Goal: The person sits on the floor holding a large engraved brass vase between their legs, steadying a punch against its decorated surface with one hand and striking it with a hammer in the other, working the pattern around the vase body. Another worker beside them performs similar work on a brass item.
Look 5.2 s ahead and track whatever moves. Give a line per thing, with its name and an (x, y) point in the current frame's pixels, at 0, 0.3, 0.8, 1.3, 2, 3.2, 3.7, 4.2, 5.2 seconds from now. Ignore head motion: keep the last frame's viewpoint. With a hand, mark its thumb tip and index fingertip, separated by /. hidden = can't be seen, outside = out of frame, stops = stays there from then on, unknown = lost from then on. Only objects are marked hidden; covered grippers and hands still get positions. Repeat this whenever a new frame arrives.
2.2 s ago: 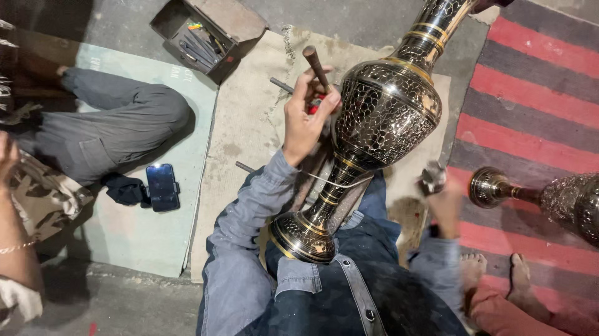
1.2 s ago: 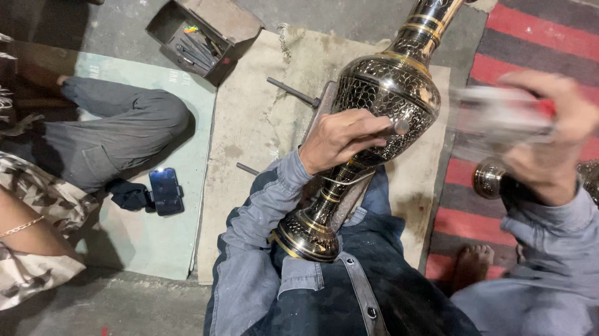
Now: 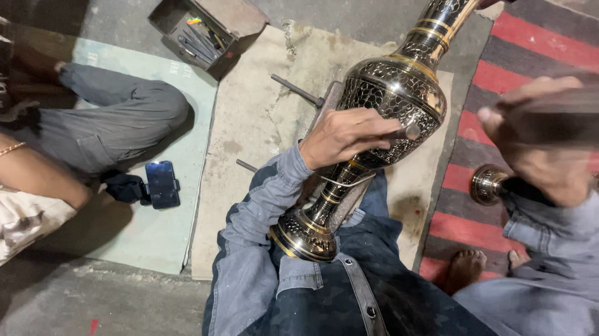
metal engraving punch: (400, 133) (391, 133) (404, 133) (400, 138) (303, 67) (388, 98) (400, 107) (339, 64) (361, 108)
red-and-black taped hammer stick: (552, 117) (484, 121) (544, 130) (549, 134) (425, 176) (533, 95) (518, 99) (442, 153) (457, 88)
left hand: (383, 147)/(396, 124) (386, 143)/(395, 124) (388, 147)/(402, 123) (386, 147)/(401, 126) (321, 86)/(313, 62) (384, 126)/(391, 95) (390, 132)/(397, 103) (353, 93)/(345, 63) (366, 126)/(372, 98)
right hand: (474, 110)/(505, 89) (478, 126)/(500, 104) (533, 120)/(550, 103) (537, 135)/(554, 106) (407, 173)/(413, 166) (493, 100)/(513, 86) (502, 93)/(514, 79) (436, 157)/(440, 151) (482, 94)/(496, 70)

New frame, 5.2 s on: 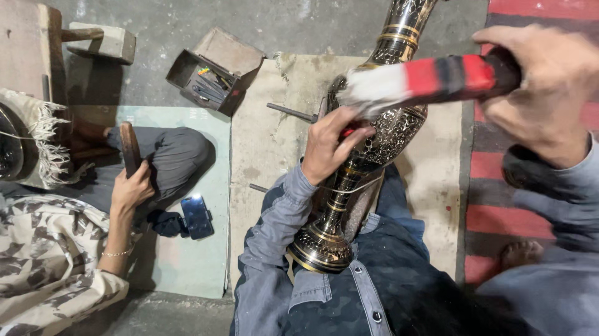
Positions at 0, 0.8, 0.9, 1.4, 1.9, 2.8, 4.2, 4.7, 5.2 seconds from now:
metal engraving punch: (356, 116) (354, 120) (343, 111) (339, 117) (341, 119) (347, 117) (327, 127) (330, 129) (333, 131)
red-and-black taped hammer stick: (440, 79) (446, 95) (444, 88) (396, 29) (395, 40) (455, 39) (334, 60) (350, 81) (345, 91)
left hand: (365, 131)/(364, 104) (361, 133)/(357, 114) (356, 131)/(345, 109) (357, 131)/(337, 109) (355, 133)/(344, 116) (355, 133)/(344, 110) (351, 136)/(333, 127) (349, 138)/(331, 126) (351, 139)/(338, 127)
right hand: (468, 79)/(474, 54) (490, 97)/(497, 79) (489, 106)/(499, 77) (433, 66)/(423, 34) (426, 80)/(424, 45) (441, 79)/(418, 45) (396, 63)/(388, 29) (402, 62)/(404, 35) (406, 76)/(407, 52)

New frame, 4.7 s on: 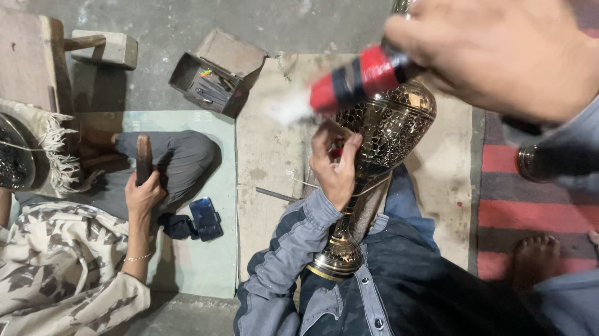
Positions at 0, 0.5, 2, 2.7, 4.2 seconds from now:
metal engraving punch: (335, 129) (338, 131) (373, 132) (271, 118) (394, 139)
red-and-black taped hammer stick: (354, 82) (348, 93) (543, 69) (446, 167) (492, 129)
left hand: (355, 138)/(336, 126) (357, 139)/(343, 128) (379, 145)/(376, 122) (292, 128)/(278, 114) (384, 151)/(397, 127)
right hand: (408, 61)/(410, 32) (412, 76)/(413, 51) (474, 90)/(477, 61) (425, 171)/(440, 161) (507, 120)/(526, 110)

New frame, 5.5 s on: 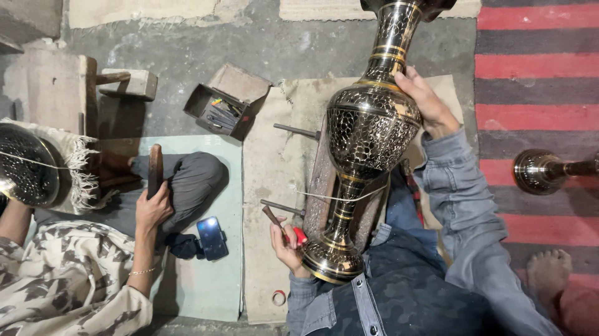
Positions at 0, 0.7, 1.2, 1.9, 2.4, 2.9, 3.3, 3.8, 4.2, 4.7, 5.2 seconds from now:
large engraved brass vase: (373, 128) (364, 150) (361, 156) stops
metal engraving punch: (277, 223) (278, 220) (286, 173) (413, 142) (422, 149) (427, 156) (427, 154) (418, 153) (418, 154) (427, 156) (427, 154)
red-and-black taped hammer stick: (415, 194) (415, 194) (415, 194) (441, 178) (572, 179) (548, 175) (544, 172) (486, 154) (482, 154) (548, 168) (491, 153)
left hand: (274, 227)/(284, 218) (277, 222)/(286, 219) (292, 183)/(292, 177) (396, 159)/(415, 127) (401, 163)/(422, 138) stops
right hand: (395, 72)/(387, 62) (376, 91)/(381, 75) (419, 194)/(432, 182) (442, 181)/(442, 168) (503, 165)/(532, 151) (484, 160)/(505, 156) (479, 163)/(496, 159) (472, 161)/(487, 156) (470, 159)/(481, 160) (477, 159)/(494, 150) (479, 156)/(494, 156)

